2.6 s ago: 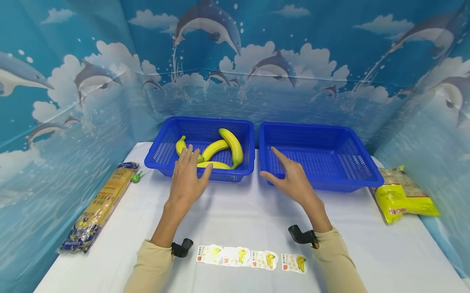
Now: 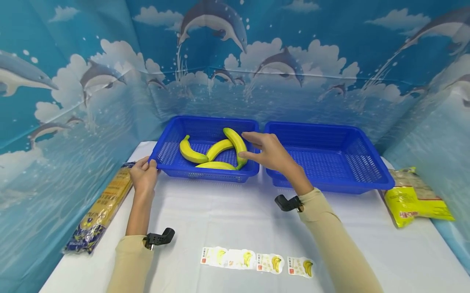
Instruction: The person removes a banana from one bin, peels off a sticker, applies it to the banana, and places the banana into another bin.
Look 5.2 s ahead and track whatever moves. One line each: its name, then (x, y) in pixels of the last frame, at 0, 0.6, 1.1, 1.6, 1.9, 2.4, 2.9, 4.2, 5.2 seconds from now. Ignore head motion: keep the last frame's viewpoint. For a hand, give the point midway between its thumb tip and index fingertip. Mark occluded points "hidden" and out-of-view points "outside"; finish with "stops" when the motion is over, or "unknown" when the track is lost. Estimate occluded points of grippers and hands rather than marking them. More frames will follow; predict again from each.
yellow banana with green tips: (239, 145) (239, 145) (240, 144) (239, 145) (239, 145) (230, 148) (229, 148) (225, 138) (239, 157)
right hand: (248, 145) (240, 135) (240, 133) (242, 135) (244, 140) (236, 143) (236, 147) (235, 135) (250, 152)

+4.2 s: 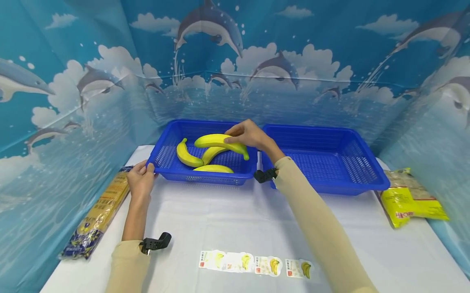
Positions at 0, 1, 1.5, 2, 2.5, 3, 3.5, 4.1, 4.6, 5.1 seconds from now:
yellow banana with green tips: (222, 141) (236, 159) (247, 183) (256, 203) (258, 217) (259, 221) stops
left hand: (156, 161) (156, 162) (156, 161) (156, 161) (156, 161) (155, 161) (156, 161) (154, 162) (171, 161) (246, 211)
right hand: (232, 138) (247, 154) (256, 178) (266, 199) (266, 213) (265, 218) (266, 217) (278, 218) (284, 221) (285, 222)

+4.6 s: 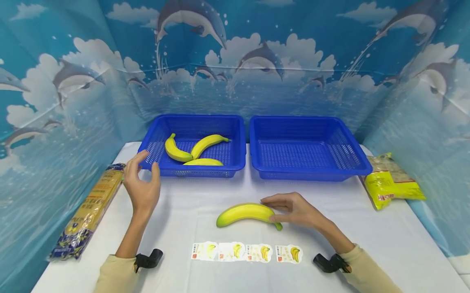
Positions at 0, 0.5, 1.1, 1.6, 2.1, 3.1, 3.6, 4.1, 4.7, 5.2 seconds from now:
white banana-print sticker: (289, 254) (289, 254) (289, 254) (289, 254) (288, 258) (285, 255) (276, 244) (270, 234) (270, 235) (267, 230)
sticker backing strip: (247, 252) (247, 252) (247, 252) (247, 252) (247, 255) (245, 254) (238, 253) (236, 238) (238, 237) (237, 234)
left hand: (158, 157) (234, 202) (272, 250) (266, 250) (262, 253) (258, 254) (253, 255) (249, 242) (258, 231) (258, 225)
right hand: (273, 210) (274, 211) (274, 208) (274, 208) (273, 209) (273, 209) (275, 205) (271, 218) (266, 223) (265, 221)

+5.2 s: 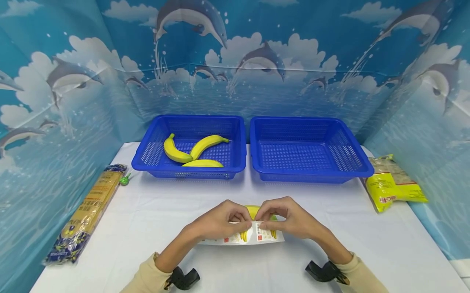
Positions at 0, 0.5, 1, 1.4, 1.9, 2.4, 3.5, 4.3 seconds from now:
white banana-print sticker: (268, 233) (268, 229) (268, 228) (268, 228) (270, 231) (271, 229) (266, 222) (263, 222)
sticker backing strip: (238, 237) (236, 236) (236, 237) (237, 237) (236, 241) (230, 253) stops
left hand: (259, 228) (260, 227) (260, 228) (258, 227) (257, 233) (259, 245) (261, 243) (258, 223)
right hand: (266, 224) (266, 223) (265, 225) (266, 226) (270, 226) (270, 220) (265, 214) (263, 215)

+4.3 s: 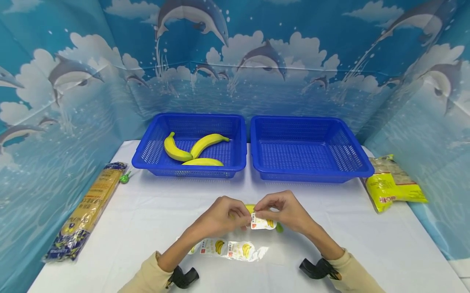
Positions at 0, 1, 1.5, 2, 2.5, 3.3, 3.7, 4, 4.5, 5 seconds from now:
white banana-print sticker: (264, 221) (254, 215) (253, 213) stops
left hand: (258, 222) (250, 215) (248, 214) (246, 215) (244, 214) (244, 213) stops

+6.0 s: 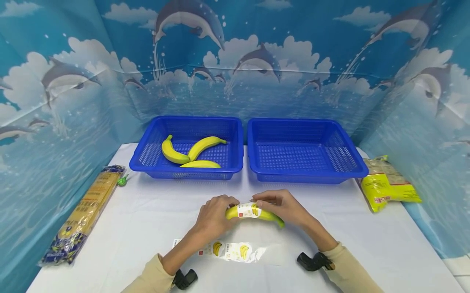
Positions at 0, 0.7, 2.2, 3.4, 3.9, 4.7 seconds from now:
yellow banana with green tips: (250, 211) (253, 210) (270, 208) (276, 205) (293, 185) (286, 138)
white banana-print sticker: (249, 210) (253, 209) (270, 208) (276, 204) (292, 185) (286, 136)
left hand: (247, 212) (250, 211) (259, 176) (262, 169) stops
right hand: (263, 201) (267, 202) (285, 201) (291, 195) (304, 175) (298, 129)

